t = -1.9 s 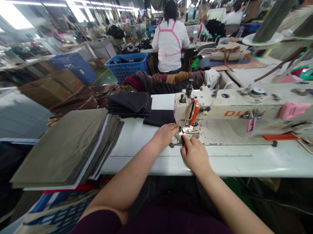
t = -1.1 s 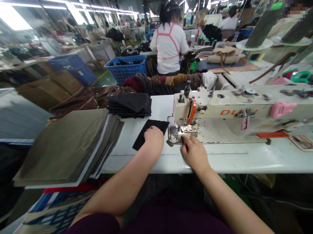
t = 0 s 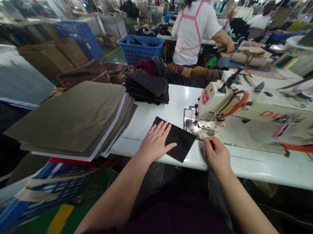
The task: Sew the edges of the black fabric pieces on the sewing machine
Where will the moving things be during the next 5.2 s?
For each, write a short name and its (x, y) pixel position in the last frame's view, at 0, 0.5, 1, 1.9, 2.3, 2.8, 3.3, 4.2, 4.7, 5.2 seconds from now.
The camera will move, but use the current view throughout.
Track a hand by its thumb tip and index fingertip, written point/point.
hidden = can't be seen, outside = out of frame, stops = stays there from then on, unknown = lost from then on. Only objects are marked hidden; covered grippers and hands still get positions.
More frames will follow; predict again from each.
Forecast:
black fabric piece: (174, 139) (162, 134) (159, 134) stops
thin sewing thread: (203, 139) (200, 139) (203, 131) (199, 123) (199, 122) (204, 132) (205, 132) (206, 132) (202, 133) (212, 136)
left hand: (174, 143)/(170, 125) (165, 139)/(160, 121) (165, 137)/(160, 121) (163, 137)/(158, 121) (163, 137)/(158, 122) (162, 136)/(159, 123) (211, 124)/(210, 116) (202, 142)/(202, 146) (204, 132)/(203, 130) (215, 134)/(209, 137)
right hand: (205, 140)/(205, 143) (203, 140)/(203, 142) (204, 134)/(206, 132) (200, 122)/(202, 124) (200, 122)/(201, 125) (206, 135)/(205, 136) (205, 142)/(201, 144) (217, 134)/(206, 127) (205, 143)/(200, 143) (188, 186)/(185, 191)

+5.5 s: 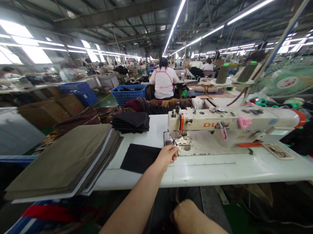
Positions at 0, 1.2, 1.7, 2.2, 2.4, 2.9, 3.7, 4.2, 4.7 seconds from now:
pink thread snips: (224, 132) (224, 132) (224, 132) (224, 132) (224, 132) (223, 137) (196, 171) (191, 166) (191, 166)
thin sewing thread: (178, 150) hidden hidden hidden hidden hidden (184, 156) (184, 155) (181, 156)
right hand: (180, 225)/(178, 227) (181, 215)/(179, 223) unknown

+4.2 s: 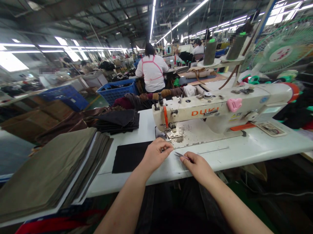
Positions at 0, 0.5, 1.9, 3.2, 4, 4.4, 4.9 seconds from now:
pink thread snips: (184, 157) (184, 157) (204, 144) stops
thin sewing thread: (174, 149) (171, 149) (162, 137) (162, 134) stops
left hand: (172, 149)/(173, 149) (170, 149)/(171, 149) (162, 137)/(160, 138) (160, 135)/(161, 137) stops
right hand: (181, 158)/(188, 165) (181, 157)/(187, 165) (172, 152)/(166, 149) (168, 154)/(163, 148) stops

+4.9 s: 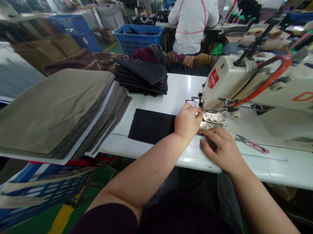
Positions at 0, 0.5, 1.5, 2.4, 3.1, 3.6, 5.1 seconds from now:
right hand: (203, 142)/(199, 131) (203, 142)/(199, 131) (204, 142)/(198, 130) (204, 142)/(200, 129) (205, 115)/(209, 117) (207, 114)/(209, 117) (207, 117)/(208, 118)

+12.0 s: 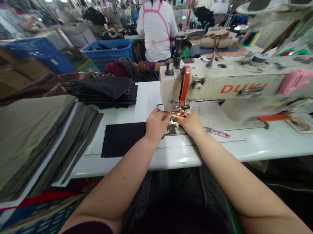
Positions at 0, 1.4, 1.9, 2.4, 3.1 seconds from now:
thin sewing thread: (172, 116) (175, 116) (175, 122) (177, 122) (170, 119)
left hand: (170, 115)/(170, 116) (169, 118)/(169, 118) (174, 123)/(175, 123) (174, 123)/(174, 122) (171, 119)/(167, 118)
right hand: (174, 117)/(177, 117) (182, 116)/(182, 121) (178, 125)/(175, 121) (181, 123)/(179, 124) (169, 124)/(170, 125)

